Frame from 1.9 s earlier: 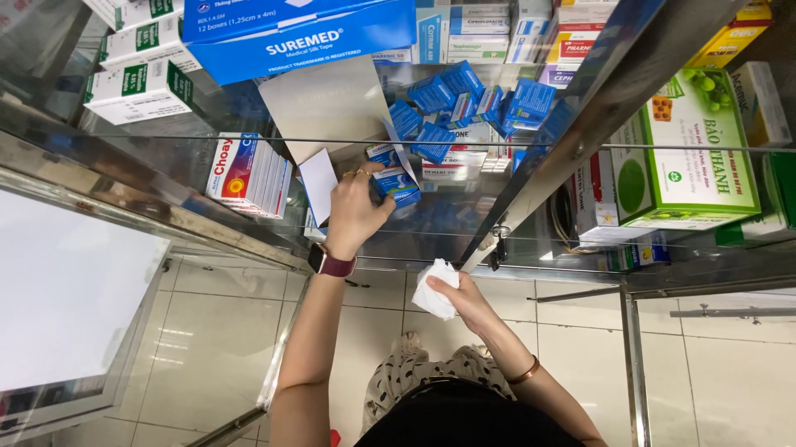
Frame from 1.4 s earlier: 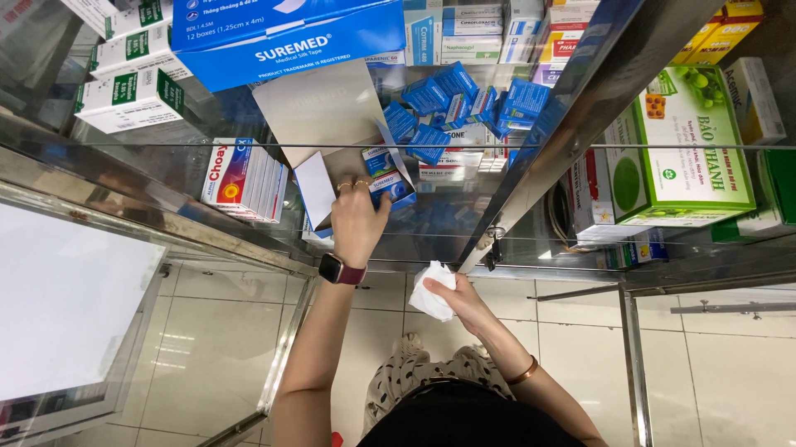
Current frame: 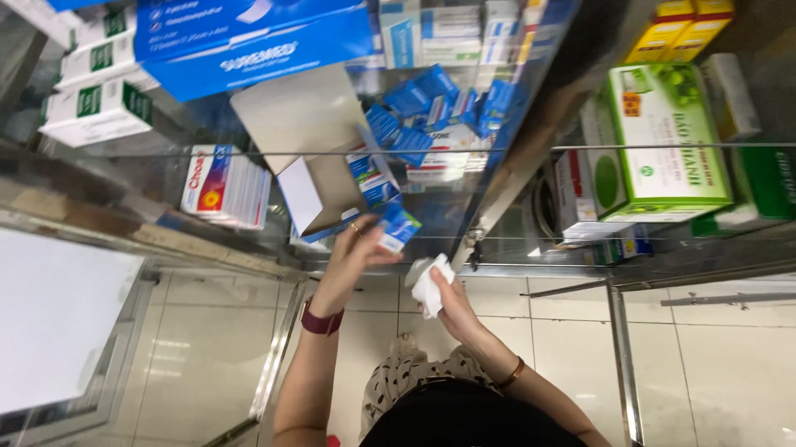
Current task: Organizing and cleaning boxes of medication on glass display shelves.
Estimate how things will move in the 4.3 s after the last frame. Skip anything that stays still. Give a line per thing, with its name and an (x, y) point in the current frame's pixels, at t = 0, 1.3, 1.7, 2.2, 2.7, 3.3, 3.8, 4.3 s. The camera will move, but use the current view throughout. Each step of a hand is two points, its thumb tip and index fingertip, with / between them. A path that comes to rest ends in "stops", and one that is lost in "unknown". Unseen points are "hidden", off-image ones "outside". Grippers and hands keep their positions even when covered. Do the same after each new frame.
small blue Suremed tape box: (397, 230) (399, 277) (415, 260) (324, 175) (330, 169) stops
small blue Suremed tape box: (412, 145) (412, 145) (412, 145) (412, 145) (412, 145) (412, 145) (412, 145) (424, 163)
left hand: (387, 238)/(385, 217) (395, 268)/(382, 266) (411, 290)/(400, 249) (327, 205)/(322, 172) (327, 188)/(314, 157) (327, 183)/(322, 163) (438, 182)/(446, 155) (423, 182)/(416, 153)
right hand: (432, 272)/(420, 274) (413, 288)/(412, 281) (434, 267)/(430, 263) (433, 273)/(428, 267) (429, 276)/(421, 272) (429, 274)/(424, 273) (423, 284)/(417, 282) (435, 280)/(421, 283)

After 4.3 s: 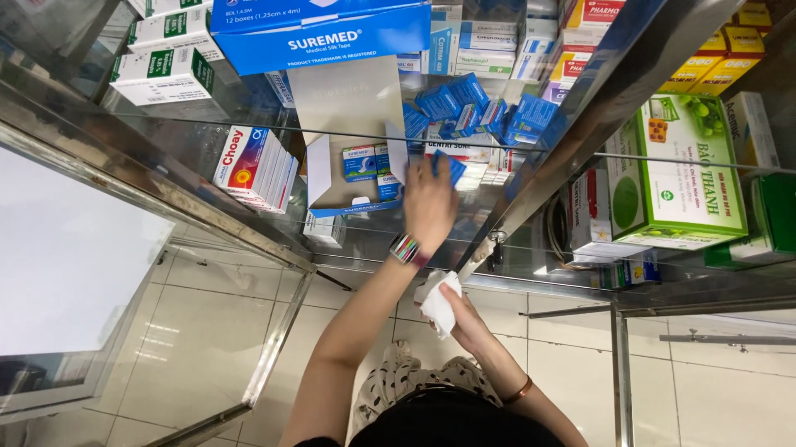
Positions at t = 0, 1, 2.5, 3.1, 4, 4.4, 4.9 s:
white cleaning tissue: (440, 303) (423, 314) (431, 294) (433, 291) (434, 302) (439, 298) (441, 270)
small blue Suremed tape box: (446, 169) (415, 280) (347, 188) (353, 194) stops
small blue Suremed tape box: (438, 103) (438, 103) (438, 103) (438, 103) (445, 95) (436, 135) (426, 254)
left hand: (443, 188)/(440, 158) (422, 299)/(406, 258) (340, 208)/(334, 168) (336, 209)/(337, 177) (450, 108)/(453, 78) (432, 156)/(439, 128) (419, 291)/(416, 270)
right hand: (444, 286)/(429, 287) (416, 306)/(415, 289) (425, 281)/(418, 282) (428, 279)/(421, 279) (427, 290)/(421, 290) (437, 291)/(429, 281) (433, 276)/(429, 246)

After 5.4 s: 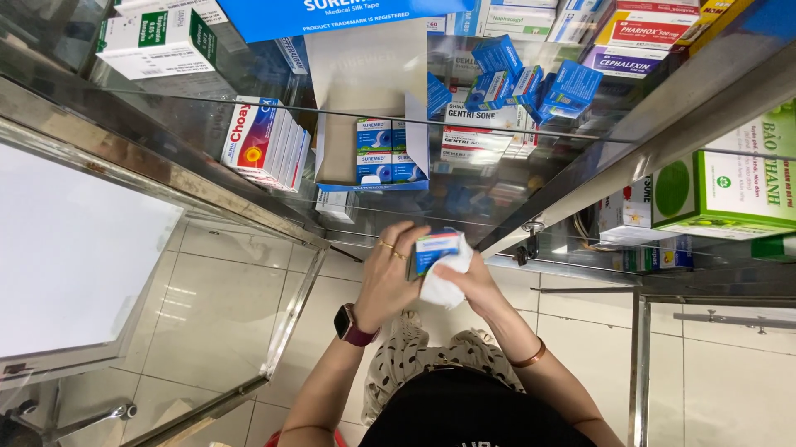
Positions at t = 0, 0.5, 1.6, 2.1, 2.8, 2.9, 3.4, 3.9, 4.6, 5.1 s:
white cleaning tissue: (446, 276) (452, 271) (448, 273) (452, 276) (467, 290) (480, 298) (472, 289) (464, 258) (460, 274) (456, 276)
small blue Suremed tape box: (435, 253) (436, 253) hidden hidden (339, 139) stops
small blue Suremed tape box: (437, 94) (437, 94) (437, 94) (437, 94) hidden hidden hidden (448, 250) (435, 284) (359, 172)
left hand: (435, 274)/(429, 229) (430, 269)/(434, 228) (336, 127)/(334, 128) (332, 127)/(333, 118) (473, 78)/(466, 69) (470, 77)/(459, 72) (465, 87)/(480, 49) (445, 278)/(458, 230) (436, 291)/(455, 243) (349, 187)/(354, 149)
right hand: (440, 262)/(439, 246) (447, 258)/(443, 245) (442, 264)/(438, 257) (446, 268)/(443, 261) (487, 271)/(446, 265) (501, 269)/(450, 260) (475, 263)/(439, 261) (463, 252)/(451, 235) (446, 266)/(444, 260) (449, 267)/(439, 267)

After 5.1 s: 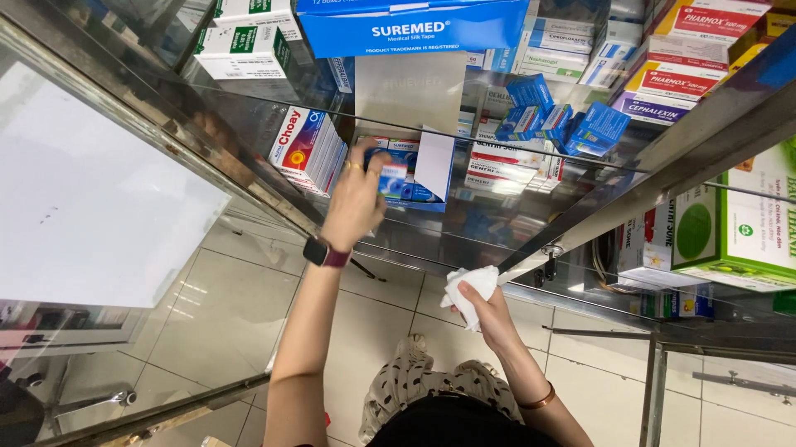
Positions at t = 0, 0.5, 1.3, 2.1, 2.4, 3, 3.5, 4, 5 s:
open blue Suremed carton: (400, 155) (400, 155) (400, 155) (400, 155) (400, 155) (400, 155) (399, 154) (428, 149) (427, 149)
small blue Suremed tape box: (391, 181) hidden hidden hidden hidden hidden (364, 177) hidden hidden
left hand: (378, 196)/(388, 160) (356, 171)/(363, 159) (383, 174)/(366, 153) (378, 179)/(354, 158) (374, 173)/(355, 171) (376, 175)/(360, 176) (378, 172)/(356, 166) (401, 158)/(388, 155) (401, 158)/(386, 156)
right hand: (464, 285)/(454, 283) (459, 285)/(451, 282) (455, 286)/(448, 286) stops

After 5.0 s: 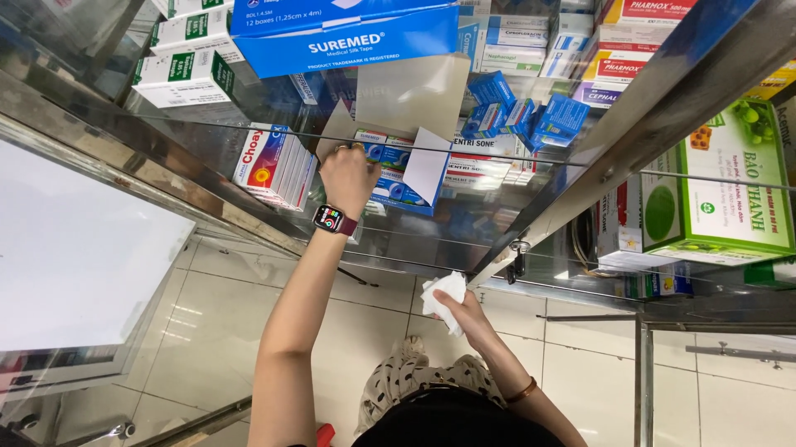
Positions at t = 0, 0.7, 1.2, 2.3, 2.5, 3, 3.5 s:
white cleaning tissue: (444, 299) (445, 304) (455, 300) (460, 301) (469, 285) (466, 292) (463, 300)
small blue Suremed tape box: (484, 120) (490, 113) (482, 188) (441, 285) (443, 299) (443, 306) (449, 303)
left hand: (373, 166)/(358, 165) (490, 128)/(491, 128) (474, 187)/(470, 167) (437, 312)/(438, 269) (434, 321)/(442, 277) (436, 325)/(443, 280) (446, 323)/(451, 275)
right hand: (437, 293)/(433, 293) (437, 303)/(435, 295) (474, 285)/(444, 282) (448, 293)/(446, 283) (455, 281)/(452, 274) (455, 289)/(448, 281) (455, 295)/(449, 287)

